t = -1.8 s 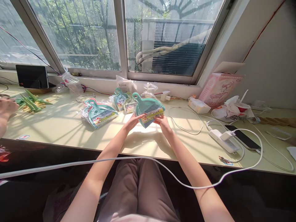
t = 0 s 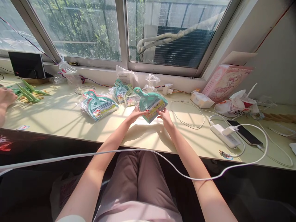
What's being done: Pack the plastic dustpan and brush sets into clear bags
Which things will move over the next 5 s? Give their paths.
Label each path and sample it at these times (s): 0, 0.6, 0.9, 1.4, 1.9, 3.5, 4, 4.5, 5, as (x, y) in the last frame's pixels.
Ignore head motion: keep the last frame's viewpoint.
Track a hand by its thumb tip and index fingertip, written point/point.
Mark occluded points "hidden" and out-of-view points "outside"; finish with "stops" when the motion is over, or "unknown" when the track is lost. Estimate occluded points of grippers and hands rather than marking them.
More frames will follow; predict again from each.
teal dustpan and brush set: (151, 104) (158, 101) (159, 99) (155, 100) (155, 101) (150, 109) (150, 108) (153, 105) (155, 102)
clear plastic bag: hidden hidden hidden hidden hidden (148, 112) (148, 110) (153, 107) (154, 104)
left hand: (149, 112)/(148, 106) (159, 120)/(160, 114) (156, 113)/(158, 108) (153, 110)/(153, 107) (154, 112)/(152, 109) (145, 116)/(143, 113) (146, 117)/(144, 110) (151, 116)/(149, 106) (151, 115)/(150, 107)
right hand: (156, 110)/(158, 108) (161, 107)/(164, 107) (162, 107)/(165, 107) (157, 108)/(161, 107) (157, 108)/(161, 108) (158, 105)/(159, 109) (157, 107)/(158, 105) (163, 106)/(163, 108) (163, 106)/(164, 107)

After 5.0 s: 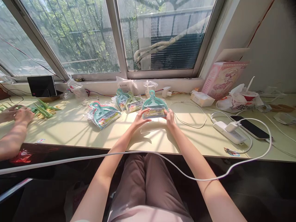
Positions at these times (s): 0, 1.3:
teal dustpan and brush set: (154, 106) (117, 118)
clear plastic bag: (154, 108) (117, 119)
left hand: (152, 118)/(150, 111) (113, 123)/(111, 121)
right hand: (163, 108)/(164, 110) (155, 112)/(155, 113)

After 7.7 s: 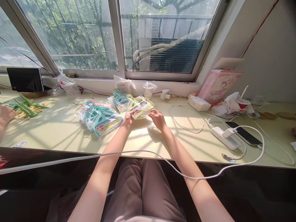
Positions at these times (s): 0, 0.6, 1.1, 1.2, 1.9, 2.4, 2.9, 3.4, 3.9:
lime green dustpan: (140, 106) (146, 107) (140, 109) (144, 109) (142, 108) (146, 110) stops
lime green hand brush: (140, 107) (147, 108) (142, 110) (145, 109) (141, 110) (145, 112) stops
yellow paper label card: (142, 111) (149, 113) (146, 114) (150, 114) (162, 109) (169, 111) (163, 120) stops
clear plastic bag: (139, 105) (145, 106) (135, 103) (119, 96) (100, 101) stops
left hand: (135, 110)/(136, 107) (140, 108)/(141, 107) (123, 103)/(126, 100) (111, 107)/(112, 102) (135, 104)/(139, 104) stops
right hand: (150, 116)/(148, 117) (152, 111)/(155, 113) (148, 111)/(152, 111) (151, 110)/(155, 110) (165, 109)/(166, 111) (185, 112)/(181, 107) (167, 107)/(168, 108) (163, 115)/(164, 113) (165, 112)/(165, 109)

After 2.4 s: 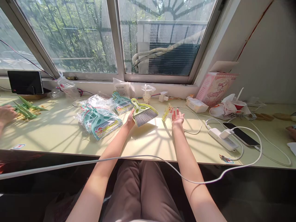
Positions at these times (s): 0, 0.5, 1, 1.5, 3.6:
yellow paper label card: (167, 113) (161, 122) stops
right hand: (183, 114)/(179, 109) (165, 109)/(167, 110) (162, 116)/(163, 115) (163, 113)/(164, 111) (147, 172)/(142, 168)

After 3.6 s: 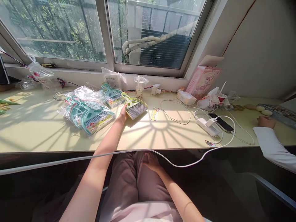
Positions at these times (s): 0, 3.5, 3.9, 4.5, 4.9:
lime green dustpan: (136, 106) (136, 104) (136, 108) (137, 114) (137, 114)
lime green hand brush: (136, 109) (154, 109) (157, 119) (159, 117) (159, 117)
right hand: (142, 164)/(137, 160) (151, 100)/(151, 104) (158, 112)/(157, 111) (167, 106)/(168, 105) (167, 107)/(169, 104)

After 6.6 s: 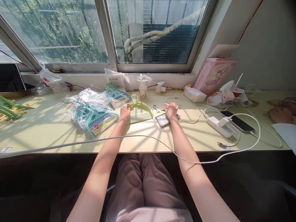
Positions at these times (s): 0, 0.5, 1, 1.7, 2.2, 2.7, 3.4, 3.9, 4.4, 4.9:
lime green dustpan: (140, 111) (137, 109) (141, 112) (147, 117) (148, 117) (140, 106) (139, 107) (141, 106) (144, 105) (149, 102)
lime green hand brush: (162, 117) (161, 121) (153, 114) (148, 118) (149, 117) (140, 108) (139, 108) (142, 107) (144, 106) (149, 103)
yellow paper label card: (178, 111) (178, 111) (178, 111) (178, 111) (178, 111) (176, 113) (143, 111) (143, 110) (145, 109) (152, 106)
clear plastic bag: (92, 97) (92, 97) (92, 97) (92, 97) (92, 97) (92, 97) (92, 97) (92, 97) (92, 97) (112, 97)
right hand: (164, 108)/(162, 108) (159, 111)/(159, 112) (152, 101)/(153, 103) (148, 106)/(148, 107) (148, 104)/(148, 106) (161, 108)/(162, 107) (146, 111)/(144, 112) (149, 107)/(153, 99) (146, 110)/(149, 107) (151, 107)/(155, 105)

